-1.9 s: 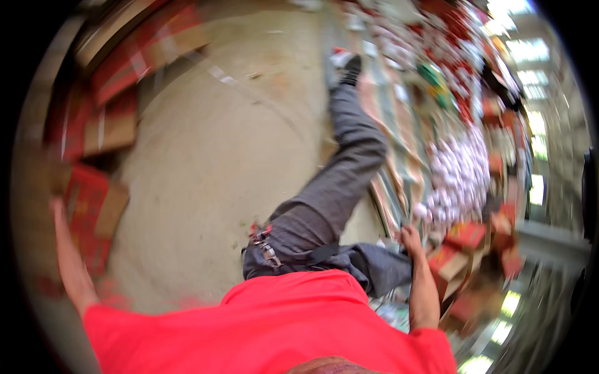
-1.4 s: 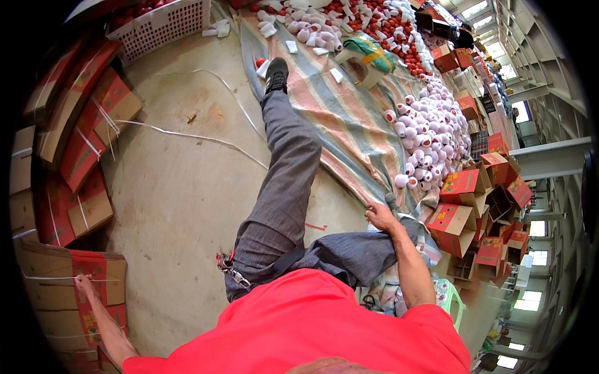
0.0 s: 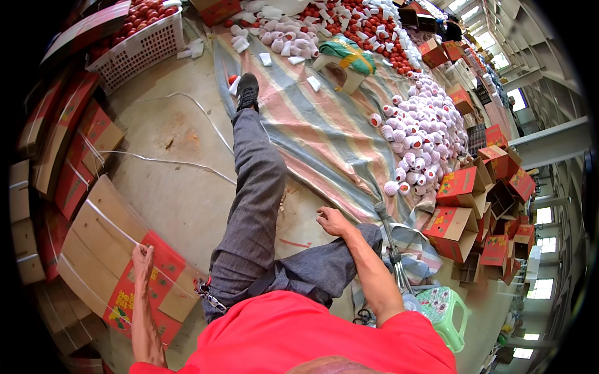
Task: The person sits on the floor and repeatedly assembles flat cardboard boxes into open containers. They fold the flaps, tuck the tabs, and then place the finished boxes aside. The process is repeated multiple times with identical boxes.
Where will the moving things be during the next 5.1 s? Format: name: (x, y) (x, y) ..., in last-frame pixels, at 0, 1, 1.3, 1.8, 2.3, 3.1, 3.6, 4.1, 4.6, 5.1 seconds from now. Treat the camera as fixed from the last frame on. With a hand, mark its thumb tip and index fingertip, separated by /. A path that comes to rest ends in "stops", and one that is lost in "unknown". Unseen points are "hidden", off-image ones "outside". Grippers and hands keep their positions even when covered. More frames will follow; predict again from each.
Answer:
bundle of flat cardboard boxes: (126, 265) (174, 197) (182, 189) (187, 191) (167, 176) (161, 176) stops
black-handled scissors: (364, 318) (364, 318) (364, 318) (364, 318) (364, 318) (364, 318) (364, 318) (356, 301) (388, 282) (293, 173)
left hand: (151, 247)/(147, 254) (226, 190)/(219, 181) (218, 185)/(215, 180) (195, 231)/(197, 234) (160, 227)/(160, 229) (165, 208)/(163, 202) (161, 219)/(155, 209) (163, 225)/(159, 210) (162, 218)/(161, 207) (251, 187)/(254, 173)
right hand: (318, 218)/(318, 211) (321, 220)/(321, 213) (324, 221)/(324, 214) (324, 222)/(324, 215) (320, 219)/(321, 213) (338, 297)/(342, 297) (352, 298)/(356, 296) (340, 301)/(349, 299) (389, 284)/(393, 280) (315, 182)/(317, 168)

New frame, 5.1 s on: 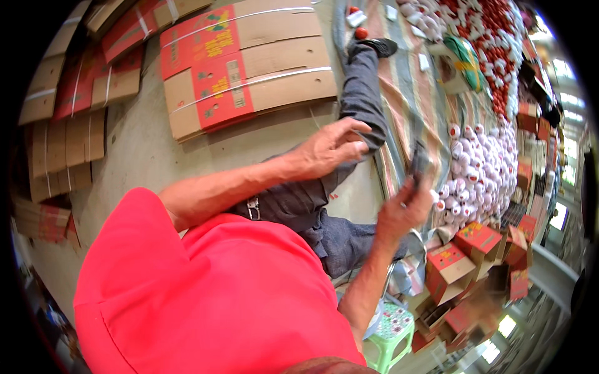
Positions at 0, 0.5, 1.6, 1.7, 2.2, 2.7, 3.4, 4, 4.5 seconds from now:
black-handled scissors: (417, 170) (277, 117) (242, 114) (241, 111) (244, 91) (226, 39) (230, 44) (233, 42) (233, 25)
left hand: (358, 142)/(364, 131) (289, 119)/(293, 119) (254, 118)/(250, 113) (253, 115)/(250, 110) (254, 94)/(250, 88) (234, 39)/(234, 36) (238, 43)/(239, 46) (239, 40)/(241, 44) (239, 26)/(237, 24)
right hand: (409, 183)/(420, 175) (286, 147)/(282, 132) (301, 143)/(307, 130) unknown

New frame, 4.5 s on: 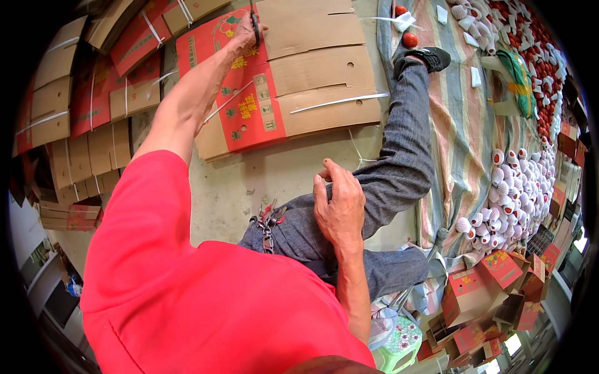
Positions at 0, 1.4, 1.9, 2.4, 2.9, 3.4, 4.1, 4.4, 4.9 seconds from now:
black-handled scissors: (255, 23) (236, 181) stops
red and brown cardboard box: hidden (261, 78) (278, 79) outside (541, 181) (507, 259) (462, 227) (456, 252) (449, 253)
left hand: (263, 23)/(260, 20) (218, 139)/(204, 136) (192, 130)/(204, 125) (150, 95)/(153, 65) (309, 169)/(316, 126) (411, 188)/(420, 165) (479, 299)/(516, 258) (450, 322)/(491, 311) (447, 314)/(457, 314)
right hand: (319, 179)/(326, 163) (330, 175)/(337, 161) (314, 171)/(321, 158) (353, 162)/(361, 151) (480, 296)/(495, 280) (471, 328)/(478, 321) (405, 289)/(438, 261) (530, 292)/(531, 261) (525, 277)/(536, 266)

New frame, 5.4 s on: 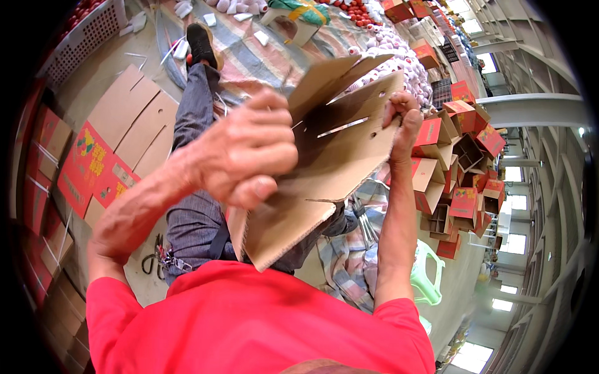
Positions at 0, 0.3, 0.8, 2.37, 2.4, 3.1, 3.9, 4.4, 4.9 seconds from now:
red and brown cardboard box: (318, 159) (307, 145) (304, 164) (285, 163) (284, 161) (289, 155) (284, 158) (278, 151) (295, 164)
left hand: (280, 183)/(267, 164) (294, 130)/(277, 116) (328, 166)/(308, 154) (239, 142)/(230, 104) (242, 147)/(236, 110) (272, 149)/(259, 115) (258, 158)/(264, 144) (258, 191)/(248, 191) (241, 171)/(244, 162)
right hand: (415, 111)/(387, 96) (405, 109)/(380, 105) (341, 132)/(347, 135) (288, 170)/(284, 158) (288, 170)/(284, 158) (319, 142)/(324, 129) (282, 166)/(281, 150) (283, 168)/(283, 154) (306, 180)/(329, 163)

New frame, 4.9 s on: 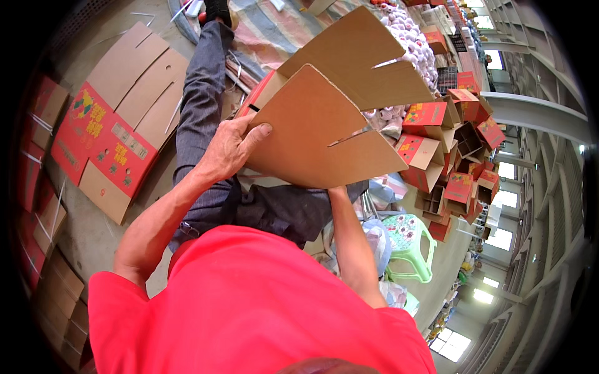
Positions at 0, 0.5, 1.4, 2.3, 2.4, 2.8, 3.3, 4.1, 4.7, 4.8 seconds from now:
red and brown cardboard box: (314, 126) (316, 122) (298, 136) (298, 139) (299, 139) (302, 132) (299, 129) (297, 133) (291, 152) (291, 148)
left hand: (271, 124)/(271, 117) (269, 120)/(264, 127) (237, 125)/(264, 108) (256, 131)/(268, 118) (259, 128)/(270, 116) (267, 129)/(274, 120) (283, 117)/(276, 113) (284, 116)/(282, 101) (269, 137)/(261, 116) (270, 133)/(261, 113)
right hand: (324, 143)/(347, 129) (354, 155)/(370, 145) (313, 185)/(312, 173) (319, 180)/(319, 167) (320, 178)/(321, 164) (322, 175)/(321, 159) (327, 161)/(332, 154) (317, 149)/(328, 144) (314, 168)/(319, 160) (314, 163)/(319, 156)

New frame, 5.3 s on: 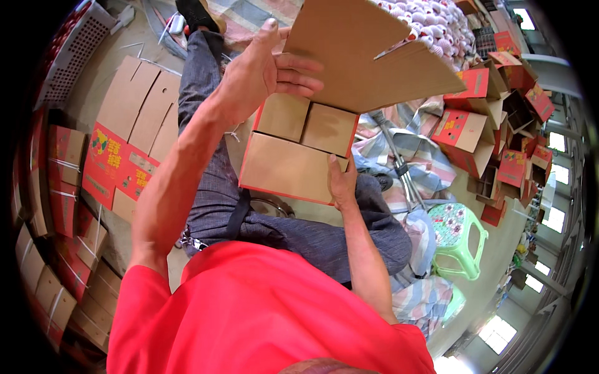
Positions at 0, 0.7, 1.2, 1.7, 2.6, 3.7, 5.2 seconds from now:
red and brown cardboard box: (302, 140) (311, 158) (306, 140) (302, 137) (292, 142) (285, 160) (295, 157)
left hand: (272, 29)/(306, 41) (284, 174)/(288, 157) (300, 101)/(303, 86) (301, 89)/(303, 74) (276, 110)/(280, 99) (287, 120)/(297, 107) (282, 177)/(298, 128)
right hand: (330, 157)/(338, 144) (332, 179)/(338, 166) (328, 159)/(333, 148) (330, 158)/(339, 146) (353, 140)/(385, 115) (335, 147)/(344, 123) (307, 125)/(321, 109)

